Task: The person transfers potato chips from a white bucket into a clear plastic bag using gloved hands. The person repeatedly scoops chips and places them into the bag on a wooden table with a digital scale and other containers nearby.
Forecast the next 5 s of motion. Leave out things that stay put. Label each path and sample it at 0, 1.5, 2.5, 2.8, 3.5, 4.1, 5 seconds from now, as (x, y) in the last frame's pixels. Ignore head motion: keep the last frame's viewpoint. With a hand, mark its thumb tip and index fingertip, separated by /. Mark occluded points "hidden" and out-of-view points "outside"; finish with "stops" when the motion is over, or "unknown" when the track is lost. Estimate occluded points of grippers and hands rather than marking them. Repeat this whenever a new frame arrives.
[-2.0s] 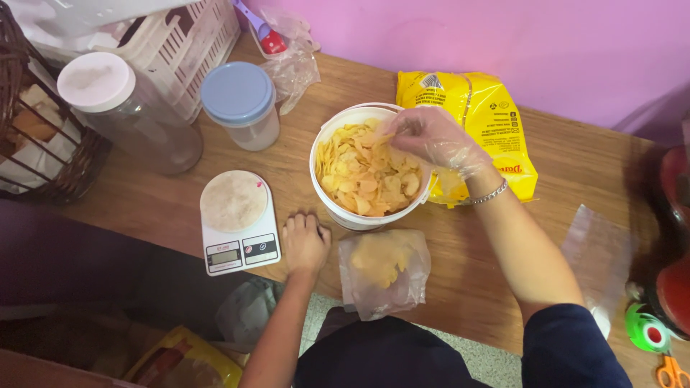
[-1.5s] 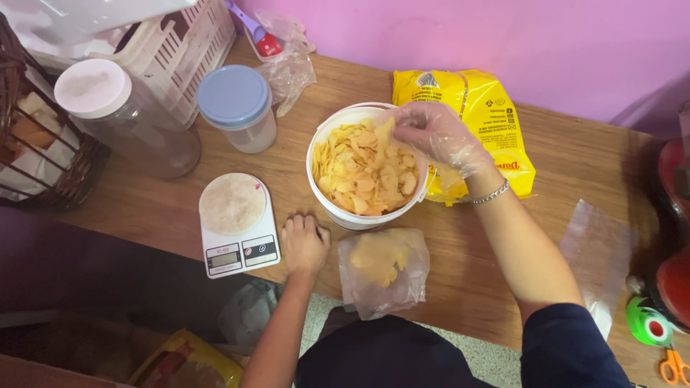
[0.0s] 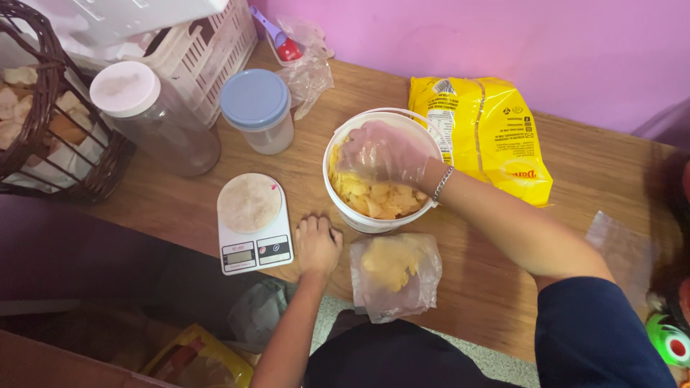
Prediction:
clear plastic bag with chips: (395, 275) (395, 275) (395, 275) (401, 277) (453, 270) (460, 273) (488, 283)
handful of potato chips: hidden (437, 300) (395, 280) hidden hidden hidden hidden
left hand: (333, 229)/(327, 229) (333, 231)/(326, 228) (332, 234)/(326, 233) (331, 232)/(325, 231) (332, 236)/(328, 250) (439, 287)/(439, 287) (451, 285)/(447, 286)
right hand: (360, 161)/(366, 164) (445, 298)/(439, 284) (389, 295)/(408, 263) (389, 311)/(410, 256) (486, 281)/(473, 270) (517, 275)/(515, 274) (504, 287)/(483, 243)

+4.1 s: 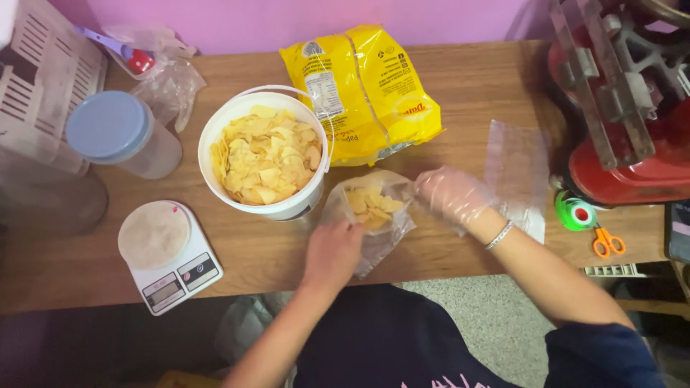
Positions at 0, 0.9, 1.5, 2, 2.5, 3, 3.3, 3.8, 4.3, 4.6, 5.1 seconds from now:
clear plastic bag with chips: (372, 216) (377, 215) (401, 213) (407, 218) (395, 221) (397, 208) (398, 203) (402, 203) (391, 223) stops
left hand: (356, 235)/(357, 235) (341, 229)/(339, 231) (347, 253)/(354, 251) (401, 248)/(388, 233) (386, 249)/(367, 216) (397, 248)/(389, 220) (401, 237)/(391, 227) (412, 245)/(400, 242) (353, 317)/(352, 305) (303, 326)/(300, 329) (307, 333)/(305, 334)
right hand: (423, 198)/(423, 198) (395, 213)/(368, 180) (429, 234)/(391, 190) (417, 226)/(376, 197) (409, 240)/(382, 202) (406, 245)/(400, 228) (406, 245)/(390, 211) (416, 250)/(413, 242) (309, 153)/(296, 147) (269, 152)/(263, 157) (276, 158)/(276, 165)

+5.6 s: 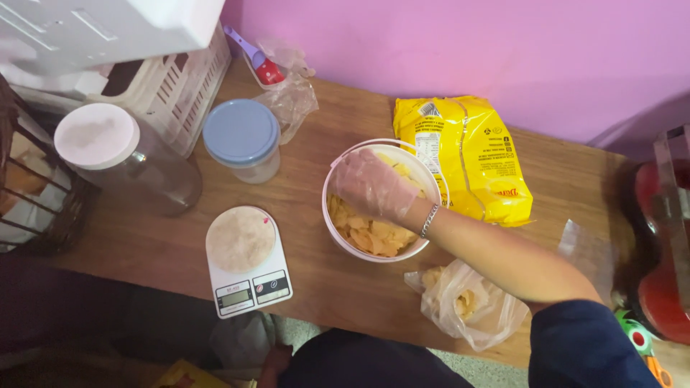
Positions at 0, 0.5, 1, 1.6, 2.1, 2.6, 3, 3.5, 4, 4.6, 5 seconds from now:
handful of potato chips: hidden (370, 166) (403, 185) (451, 213) hidden hidden hidden hidden hidden hidden hidden
left hand: (297, 354)/(292, 352) (294, 346)/(290, 344) (287, 327)/(280, 332) (323, 338)/(313, 348) (351, 283)/(344, 284) (355, 268)/(344, 275) (354, 264)/(344, 273) stops
right hand: (347, 181)/(345, 188) (375, 173)/(386, 178) (386, 201)/(359, 176) (464, 215)/(456, 202) (489, 304)/(479, 296) (482, 312)/(485, 302) (422, 208)/(411, 194) (350, 159)/(351, 154) (340, 155)/(338, 160) (331, 163)/(331, 169) (334, 160)/(334, 169)

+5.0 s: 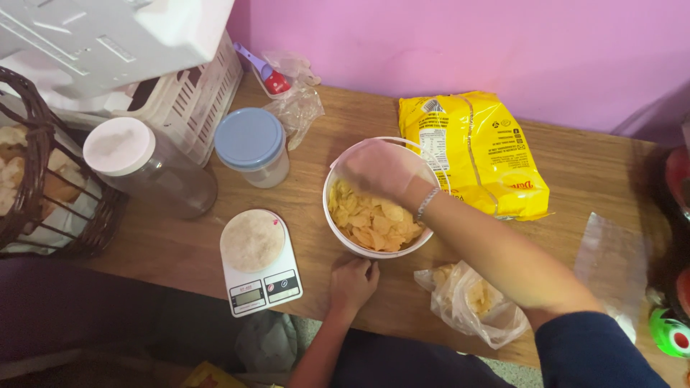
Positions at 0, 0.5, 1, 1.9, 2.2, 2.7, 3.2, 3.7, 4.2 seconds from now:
handful of potato chips: hidden (404, 156) (549, 289) hidden hidden hidden hidden hidden hidden
right hand: (355, 164)/(355, 173) (399, 155)/(398, 150) (546, 280)/(538, 274) (449, 241)/(433, 223) (356, 191)/(355, 193) (349, 194)/(354, 193) (352, 191)/(354, 194) (337, 192)/(353, 191) (344, 191)/(346, 194)

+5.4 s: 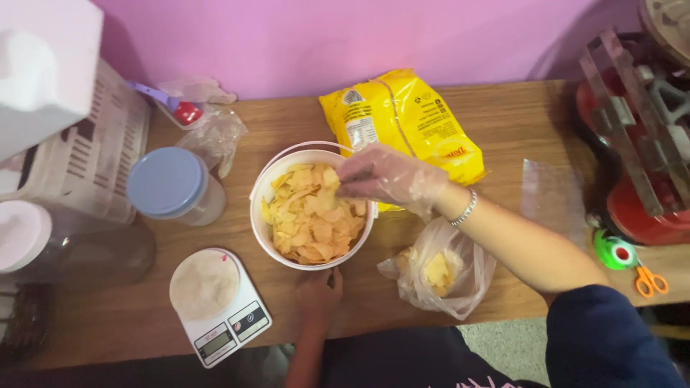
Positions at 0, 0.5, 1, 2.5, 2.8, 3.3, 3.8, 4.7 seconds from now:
clear plastic bag with chips: (442, 269) (442, 269) (446, 269) (458, 267) (448, 266) (465, 269) (418, 264) (418, 264)
handful of potato chips: (332, 186) (455, 277) hidden hidden hidden hidden hidden hidden
left hand: (334, 270)/(332, 278) (336, 274)/(332, 280) (386, 285)/(376, 277) (470, 290)/(472, 291) (423, 270)/(427, 259) (460, 307)/(460, 282) (233, 255)/(233, 264) (267, 257)/(267, 254)
right hand: (338, 196)/(348, 196) (465, 276)/(467, 276) (439, 296)/(436, 277) (451, 266)/(460, 260) (458, 271)/(451, 258) (461, 302)/(452, 273) (410, 241)/(390, 221) (334, 164)/(328, 154)

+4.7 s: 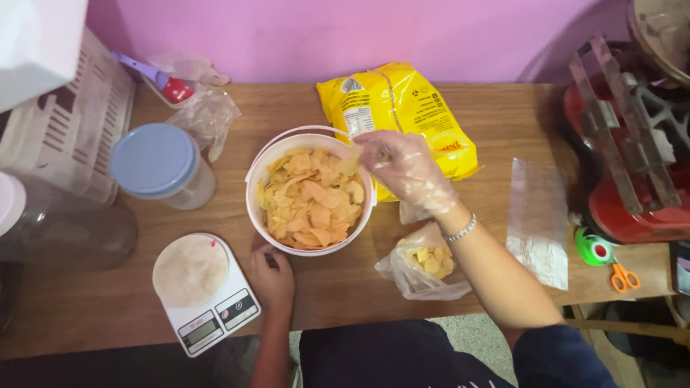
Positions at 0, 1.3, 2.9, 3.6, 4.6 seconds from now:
right hand: (363, 160)/(358, 149) (401, 256)/(389, 249) (489, 232)/(478, 234) (431, 235)/(426, 243) (349, 204)/(340, 201)

